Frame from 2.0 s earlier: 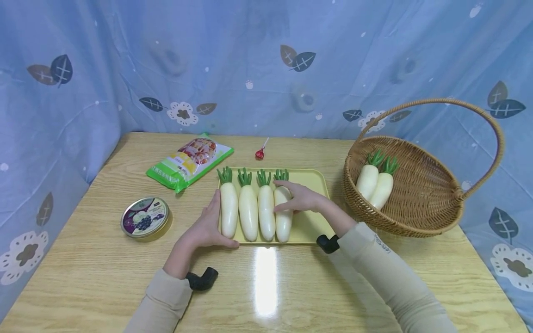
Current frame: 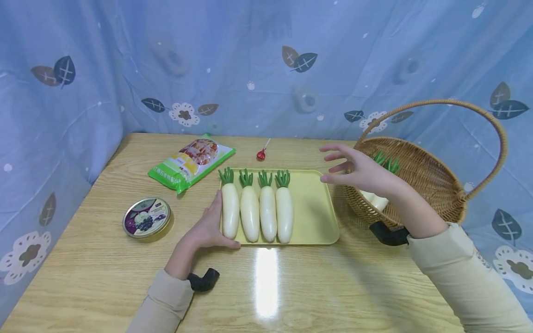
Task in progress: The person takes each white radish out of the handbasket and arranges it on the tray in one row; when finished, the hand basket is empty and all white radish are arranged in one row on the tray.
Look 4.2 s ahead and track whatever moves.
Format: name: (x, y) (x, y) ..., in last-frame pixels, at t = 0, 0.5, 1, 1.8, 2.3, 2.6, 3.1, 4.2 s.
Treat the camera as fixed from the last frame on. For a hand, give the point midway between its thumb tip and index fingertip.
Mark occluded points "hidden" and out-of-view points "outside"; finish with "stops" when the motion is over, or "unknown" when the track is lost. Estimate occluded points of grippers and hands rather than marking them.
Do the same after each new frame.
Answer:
right hand: (323, 162) (345, 158) (366, 155) (385, 151) (391, 163) (395, 171) (392, 176) (386, 182)

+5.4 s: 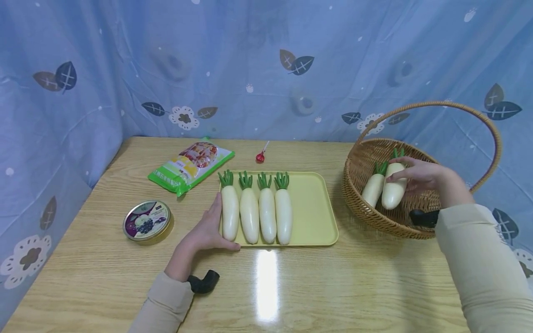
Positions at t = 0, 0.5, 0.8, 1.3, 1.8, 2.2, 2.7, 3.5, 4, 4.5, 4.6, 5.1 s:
white radish with green top: (394, 182) (392, 178) (394, 177) (392, 181) (383, 186) (372, 192) (355, 197) (321, 206) (313, 208) (307, 210) (306, 211) (301, 213)
right hand: (392, 171) (390, 163) (392, 161) (387, 163) (378, 169) (366, 174) (348, 177) (315, 190) (307, 192) (301, 195) (300, 196) (296, 198)

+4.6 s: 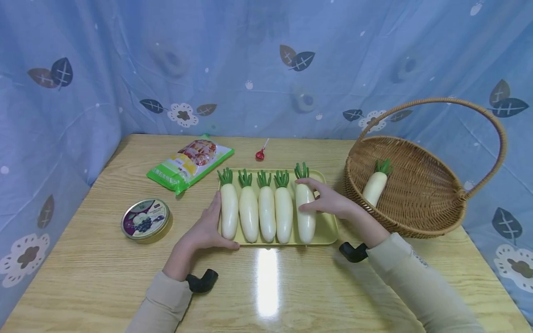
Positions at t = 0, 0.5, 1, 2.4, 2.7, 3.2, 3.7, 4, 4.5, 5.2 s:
right hand: (300, 195) (295, 197) (293, 197) (301, 193) (304, 192) (317, 183) (339, 170) (352, 165) (369, 160) (379, 157)

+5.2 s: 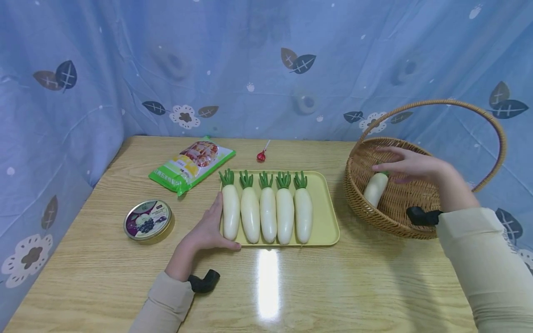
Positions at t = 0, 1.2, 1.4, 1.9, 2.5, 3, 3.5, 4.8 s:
right hand: (380, 158) (379, 172) (377, 175) (375, 179) (375, 178) (379, 173) (383, 167) (379, 163)

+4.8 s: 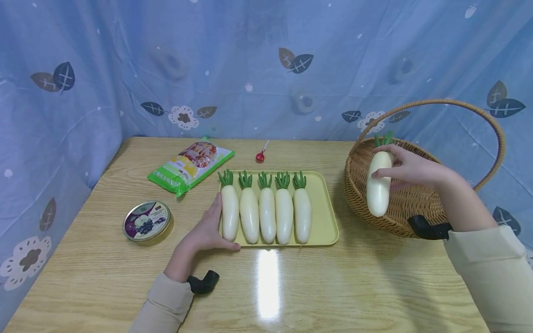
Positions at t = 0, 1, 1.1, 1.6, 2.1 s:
white radish with green top: (379, 181) (343, 203) (339, 205) (326, 216) hidden
right hand: (377, 161) (336, 183) (332, 186) (319, 198) unknown

